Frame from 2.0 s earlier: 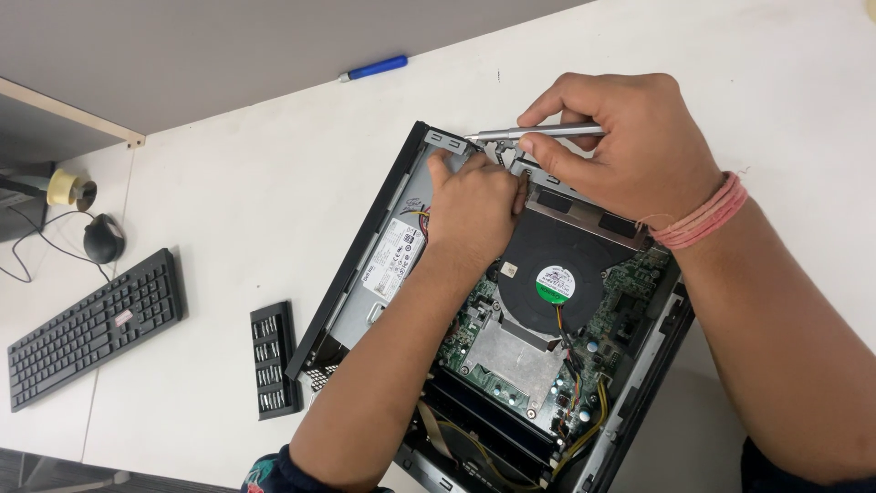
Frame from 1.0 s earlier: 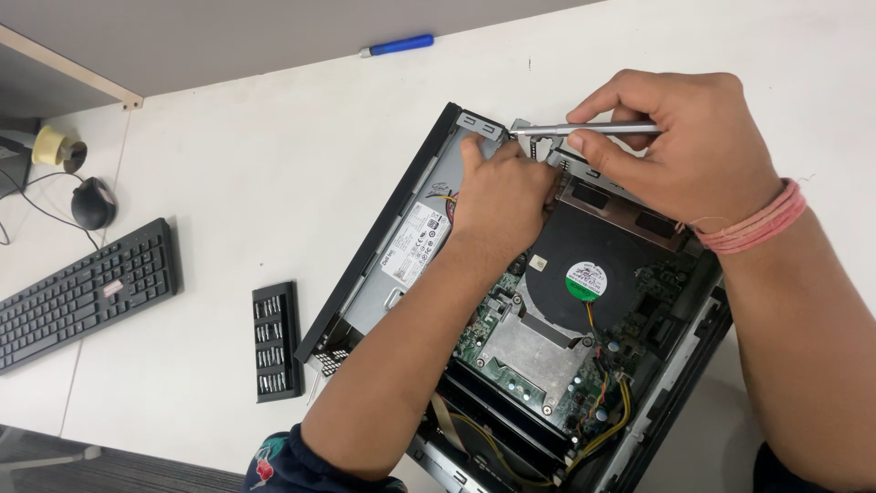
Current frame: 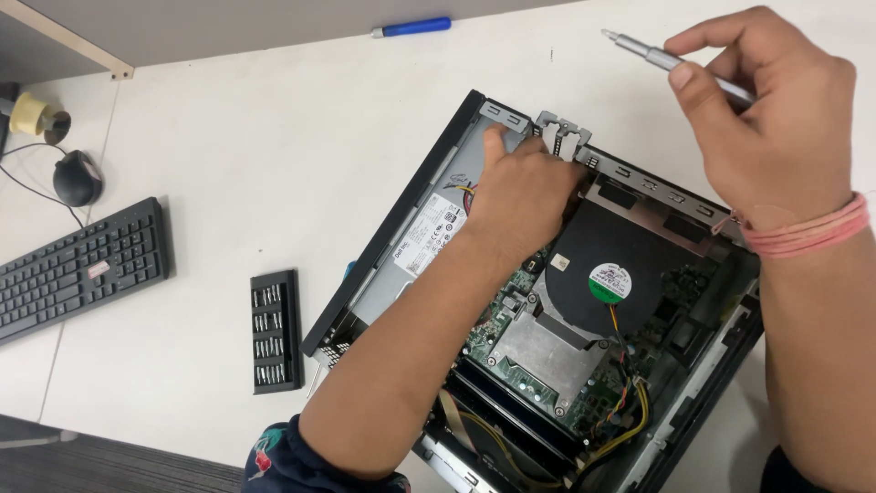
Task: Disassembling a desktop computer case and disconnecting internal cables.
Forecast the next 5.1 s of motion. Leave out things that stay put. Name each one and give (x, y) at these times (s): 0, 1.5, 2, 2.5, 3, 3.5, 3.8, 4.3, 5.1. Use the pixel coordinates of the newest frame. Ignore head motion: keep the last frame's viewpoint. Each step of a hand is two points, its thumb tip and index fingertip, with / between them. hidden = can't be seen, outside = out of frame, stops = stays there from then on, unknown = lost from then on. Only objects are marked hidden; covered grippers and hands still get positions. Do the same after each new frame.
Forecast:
silver precision screwdriver: (680, 66) (639, 125) (631, 133) (628, 138) (630, 142) (630, 145) (629, 145) (631, 151) (626, 157)
left hand: (549, 203)/(567, 198) (549, 207)/(577, 202) (551, 196)/(575, 199) (548, 198)/(567, 217) (551, 209)/(569, 224) (548, 211)/(560, 224) (550, 212)/(563, 226) stops
right hand: (671, 78)/(675, 58) (630, 133)/(632, 113) (627, 142)/(628, 118) (621, 147)/(624, 124) (621, 150)/(622, 128) (621, 150)/(623, 130) (620, 152)/(621, 130) (623, 156)/(621, 135) (616, 163)/(615, 140)

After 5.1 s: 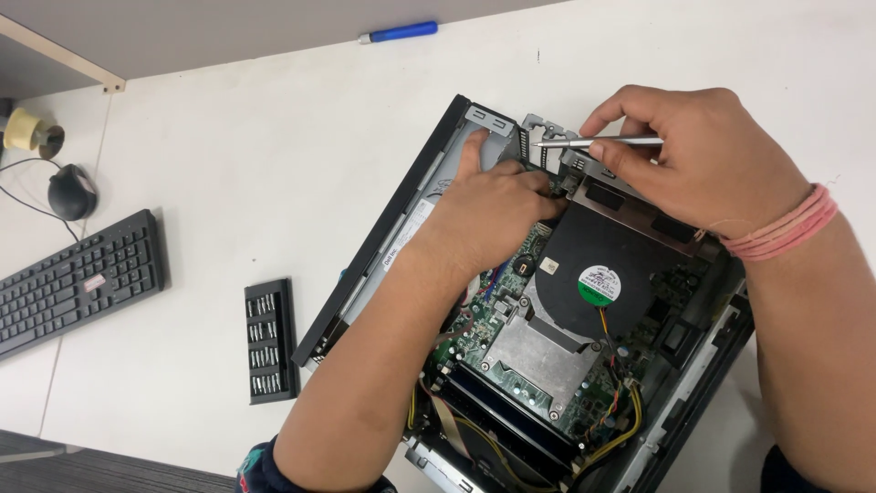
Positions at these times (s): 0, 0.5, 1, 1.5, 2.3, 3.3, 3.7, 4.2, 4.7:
left hand: (527, 206)/(552, 215) (534, 200)/(549, 216) (531, 196)/(548, 202) (527, 194)/(551, 204) (536, 204)/(545, 204) stops

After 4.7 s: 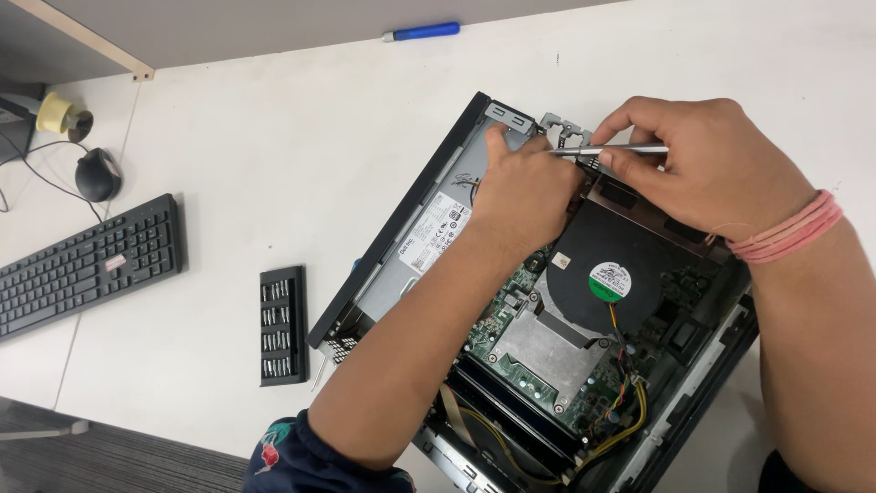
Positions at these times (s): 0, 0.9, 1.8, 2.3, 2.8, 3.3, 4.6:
silver precision screwdriver: (612, 149) (613, 148) (622, 141) (619, 141) (616, 141) (624, 138) (624, 134)
left hand: (560, 198)/(562, 204) (565, 193)/(564, 203) (566, 194)/(563, 198) (557, 201)/(561, 213) (548, 202)/(551, 209) (550, 207)/(546, 213) (540, 207)/(559, 201)
right hand: (601, 157)/(601, 134) (602, 155)/(603, 135) (610, 146)/(612, 135) (611, 149)/(612, 138) (610, 148)/(612, 136) (615, 140)/(612, 124) (619, 141)/(617, 122)

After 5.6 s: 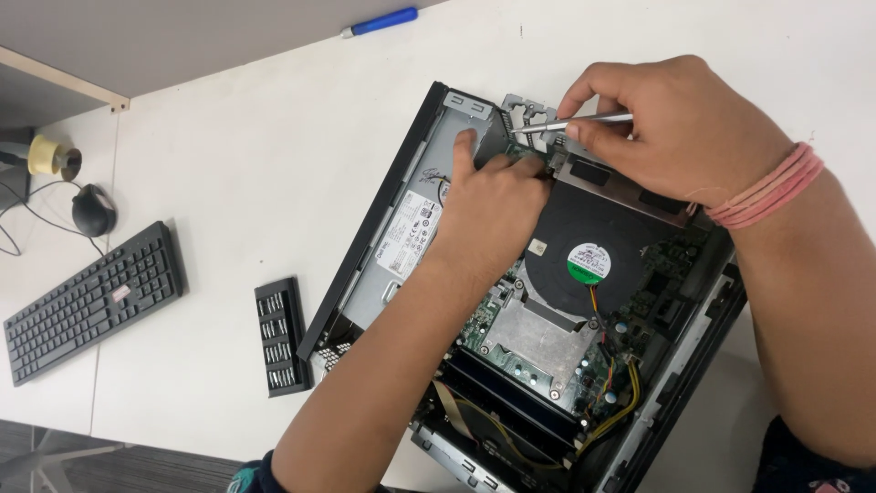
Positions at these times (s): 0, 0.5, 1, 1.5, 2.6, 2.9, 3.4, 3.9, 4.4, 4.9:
silver precision screwdriver: (576, 123) (582, 129) (584, 134) (593, 130) (591, 132) (589, 134) (596, 120) (596, 112) (591, 115) (582, 126)
small expansion card with metal bracket: hidden hidden hidden hidden hidden (535, 194) (508, 167) (516, 158) hidden hidden
left hand: (525, 192)/(534, 201) (528, 203)/(541, 203) (532, 209)/(541, 201) (535, 208)/(548, 203) (512, 201)/(543, 179) (540, 203)/(536, 186) (503, 172)/(510, 165) (515, 165)/(518, 139) (530, 182)/(534, 184) (546, 189)/(545, 198)
right hand: (575, 129)/(574, 113) (579, 139)/(578, 118) (577, 146)/(575, 118) (588, 138)/(584, 116) (588, 140)/(585, 117) (584, 145)/(580, 120) (592, 128)/(586, 111) (598, 107)/(587, 94) (594, 111)/(584, 103) (582, 114)/(578, 101)

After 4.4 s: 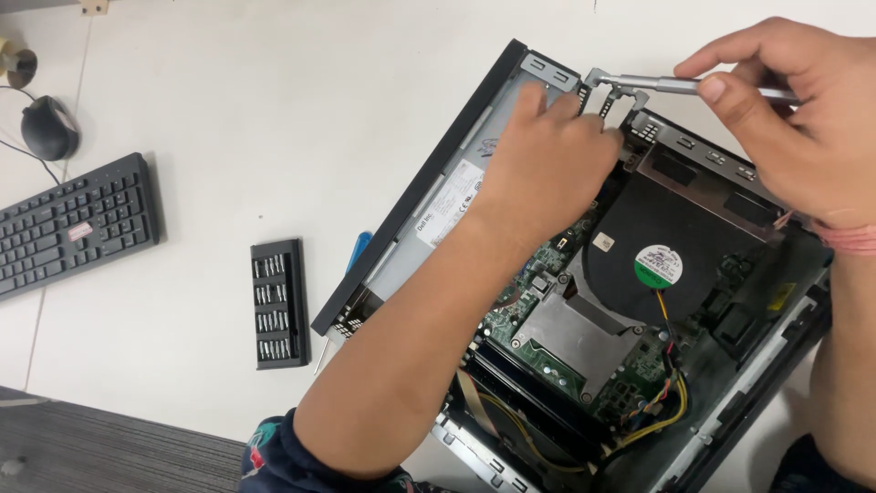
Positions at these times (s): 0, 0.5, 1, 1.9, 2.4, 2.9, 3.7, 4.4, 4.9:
silver precision screwdriver: (698, 88) (687, 99) (685, 102) (683, 111) (690, 123) (675, 108) (662, 115) (668, 115) (655, 121)
left hand: (586, 158)/(588, 160) (596, 168)/(592, 177) (599, 165)/(591, 180) (583, 169)/(581, 184) (592, 172)/(591, 185) (582, 169)/(581, 180) (575, 162)/(591, 123) (579, 166)/(586, 182) (581, 164)/(589, 176)
right hand: (705, 84)/(691, 73) (694, 85)/(690, 69) (687, 95)/(680, 78) (684, 107)/(681, 88) (688, 114)/(680, 92) (676, 101)/(669, 87) (660, 108)/(656, 93) (666, 112)/(656, 95) (657, 119)/(650, 101)

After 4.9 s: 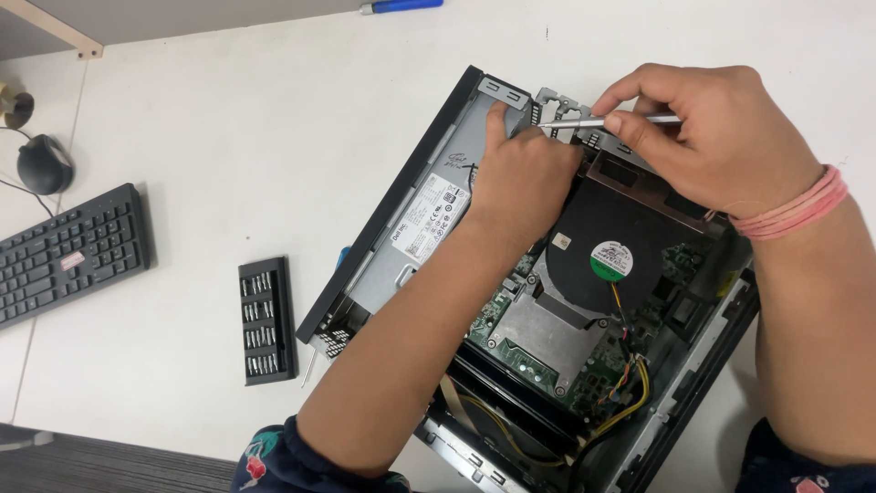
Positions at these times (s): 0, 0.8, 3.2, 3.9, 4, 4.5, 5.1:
silver precision screwdriver: (610, 122) (632, 114) (752, 87) (678, 87) (673, 86) (658, 84) (642, 86)
left hand: (551, 165)/(559, 177) (537, 175)/(552, 159) (541, 172)/(542, 182) stops
right hand: (612, 120)/(605, 105) (626, 113)/(620, 96) (788, 161)/(783, 121) (697, 69)/(695, 80) (688, 70)/(691, 85) (663, 63)/(670, 80) (636, 68)/(650, 83)

